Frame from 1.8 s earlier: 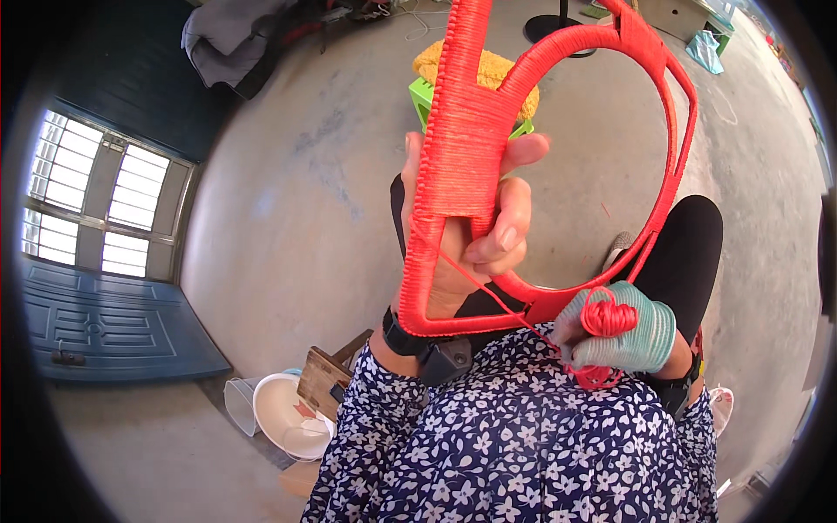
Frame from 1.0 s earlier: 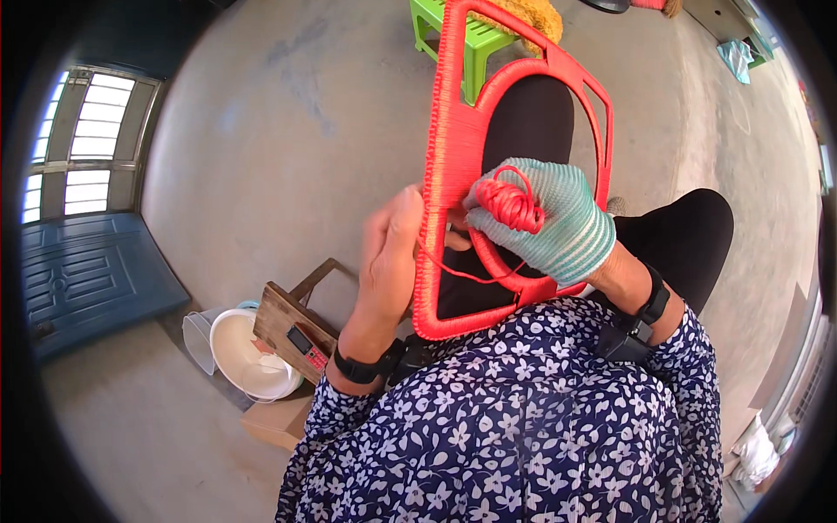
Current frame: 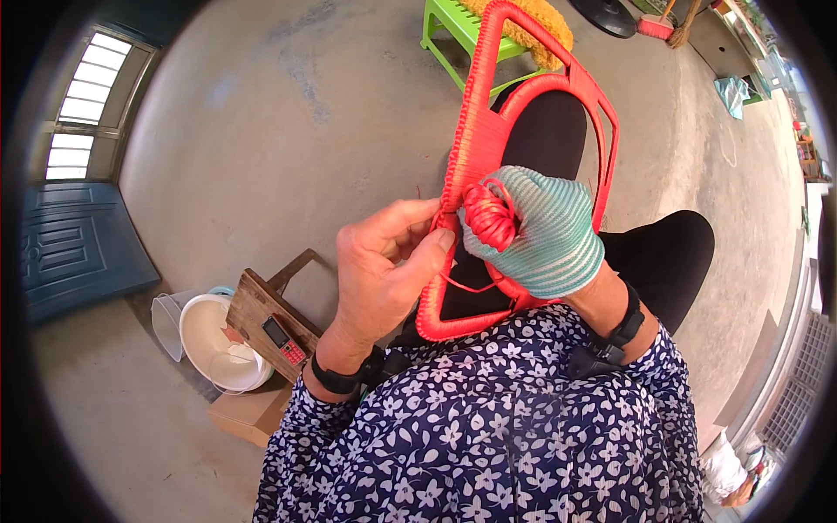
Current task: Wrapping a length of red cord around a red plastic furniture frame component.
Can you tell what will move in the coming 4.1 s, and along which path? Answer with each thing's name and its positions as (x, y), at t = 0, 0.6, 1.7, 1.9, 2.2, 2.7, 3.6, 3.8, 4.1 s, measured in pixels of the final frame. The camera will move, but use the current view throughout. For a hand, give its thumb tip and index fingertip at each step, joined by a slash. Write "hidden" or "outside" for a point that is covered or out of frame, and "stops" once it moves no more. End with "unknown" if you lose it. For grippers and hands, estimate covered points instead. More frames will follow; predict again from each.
red cord-wrapped frame: (484, 154) (473, 154) (421, 158) (590, 117) (694, 115) (532, 179) (470, 160) (473, 163) (508, 159)
bundle of red cord: (489, 217) (510, 184) (563, 261) (610, 261) (650, 260) (621, 263) (565, 216) (567, 220) (544, 221)
left hand: (444, 231)/(452, 206) (428, 201)/(435, 209) (376, 236)/(417, 241) (593, 150)/(562, 164) (697, 207)/(674, 204) (552, 236)/(543, 236) (444, 130)/(502, 161) (491, 161)/(517, 178) (527, 190)/(537, 221)
right hand: (470, 223)/(492, 201) (469, 206)/(480, 197) (543, 303)/(525, 280) (608, 300)/(587, 250) (636, 290)/(622, 271) (640, 218)/(617, 229) (557, 219)/(573, 205) (566, 229)/(578, 211) (712, 291)/(708, 285)

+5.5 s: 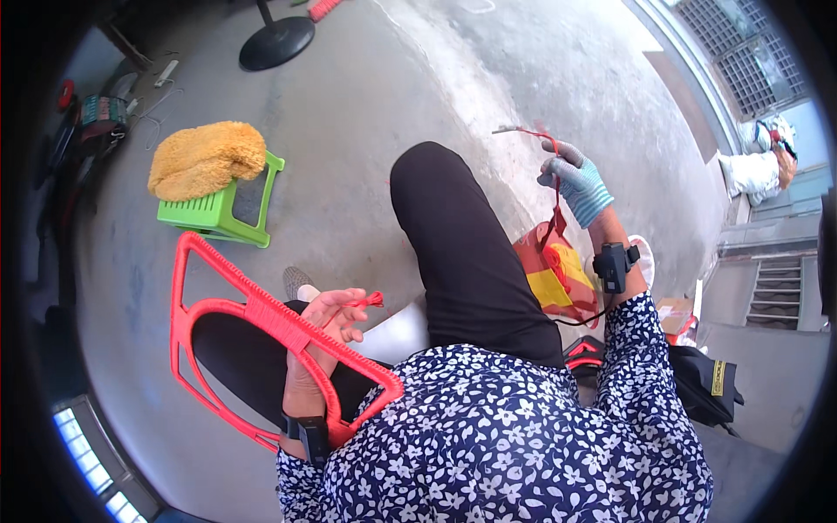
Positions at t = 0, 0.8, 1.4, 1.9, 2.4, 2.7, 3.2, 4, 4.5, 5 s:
red cord-wrapped frame: (272, 319) (312, 289) (319, 284) (314, 288) (313, 288) (309, 290) (308, 293) (310, 290) (290, 290) (267, 331)
metal cutting blades with strap: (539, 141) (393, 249) (399, 266) (397, 287) (397, 312) (384, 298) (389, 307) (391, 286) (538, 151) (511, 187)
left hand: (308, 313)/(350, 291) (362, 288)/(369, 259) (368, 292)/(355, 263) (373, 301)/(365, 266) (329, 273)/(378, 259) (377, 306)/(398, 297) (379, 312)/(395, 309) (366, 311)/(371, 317) (357, 278)/(361, 305) (330, 308)/(344, 331)
right hand: (550, 160)/(545, 144) (421, 254)/(429, 258) (412, 248)/(412, 247) (411, 299)/(422, 277) (404, 329)/(414, 319) (395, 312)/(409, 313) (399, 321)/(410, 324) (404, 304)/(424, 303) (533, 172)/(533, 175) (520, 167)/(527, 155)

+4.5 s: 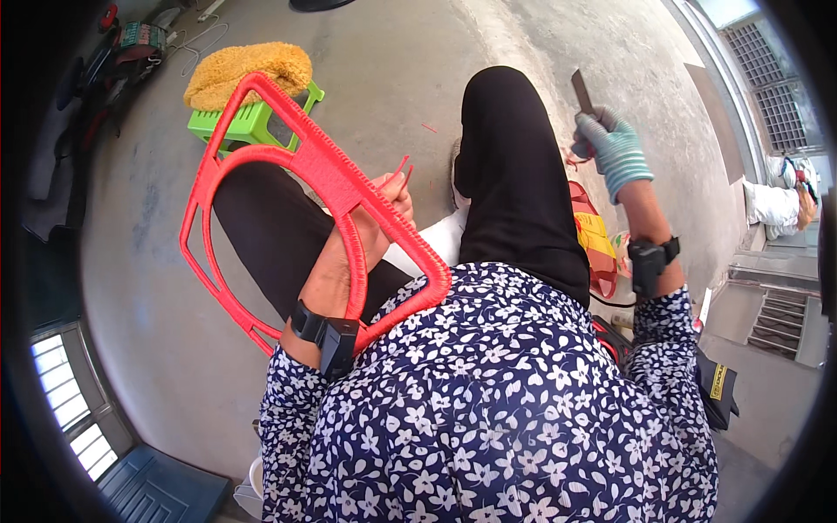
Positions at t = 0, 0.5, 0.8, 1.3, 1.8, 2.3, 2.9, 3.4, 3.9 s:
red cord-wrapped frame: (327, 177) (300, 193) (302, 224) (366, 180) (383, 154) (416, 132) (434, 132) (435, 133) (429, 121)
bundle of red cord: (430, 205) (430, 205) (430, 205) (412, 185) (672, 191) (643, 352) (615, 403) stops
metal cutting blades with strap: (583, 98) (551, 138) hidden hidden hidden hidden hidden hidden hidden
black plastic frame: hidden hidden hidden (615, 360) (615, 360) (615, 360) (596, 371) (608, 371) (611, 374)
left hand: (399, 175)/(398, 204) (376, 177)/(382, 212) (370, 181)/(372, 225) (435, 183)/(420, 227) (393, 120)/(427, 133) (449, 96)/(457, 110) (473, 103)/(484, 121) (474, 103)/(485, 123) (459, 92)/(476, 113)
right hand: (577, 115)/(576, 120) (562, 120)/(569, 112) (425, 240)/(423, 198) (397, 241)/(399, 232) (600, 172)/(606, 163) (620, 337)/(615, 337) (608, 399)/(610, 409) (605, 391)/(604, 394) (598, 396)/(602, 402)

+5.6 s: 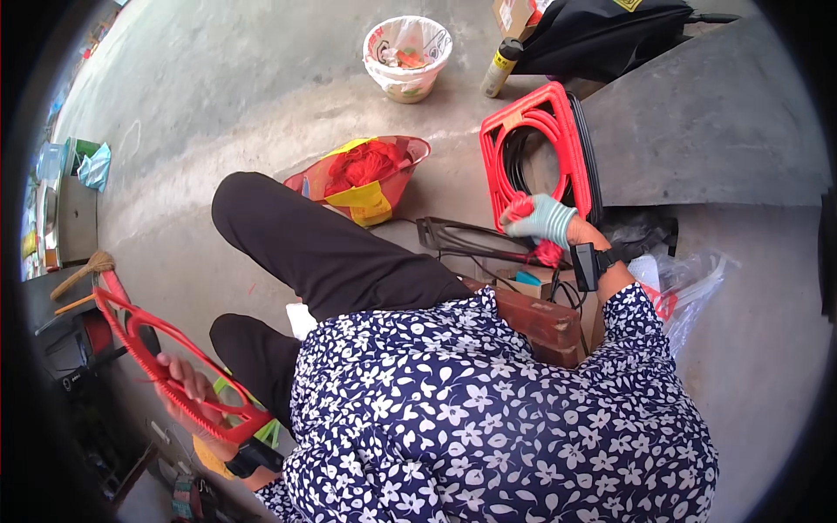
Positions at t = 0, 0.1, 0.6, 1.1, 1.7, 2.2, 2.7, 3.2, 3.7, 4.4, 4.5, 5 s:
red cord-wrapped frame: (163, 366) (137, 368) (357, 139) (588, 76) (537, 155) stops
bundle of red cord: (530, 225) (512, 199) (432, 159) (615, 100) (555, 153) (575, 135) (569, 154) stops
black plastic frame: (471, 242) (471, 242) (471, 242) (471, 242) (471, 242) (471, 242) (471, 242) (464, 241) (479, 207) (510, 170) (504, 170) (508, 183)
left hand: (159, 383)/(165, 359) (141, 390)/(145, 358) (354, 281)/(320, 186) (261, 273)/(265, 251) (272, 277)/(276, 264) (268, 286)/(273, 274) (258, 286)/(263, 276) (251, 305)/(256, 292) (253, 307)/(259, 295) (244, 314)/(248, 301) (235, 316)/(240, 303) (153, 472)/(133, 450)
right hand: (506, 231)/(507, 222) (482, 203)/(480, 201) (355, 195)/(346, 178) (573, 91)/(576, 78) (544, 157)/(557, 148) (565, 143)/(579, 135) (573, 152)/(583, 140) (498, 269)/(494, 241) (506, 208)/(507, 206) (551, 157)/(560, 144) (543, 148)/(551, 133) (398, 181)/(354, 138)

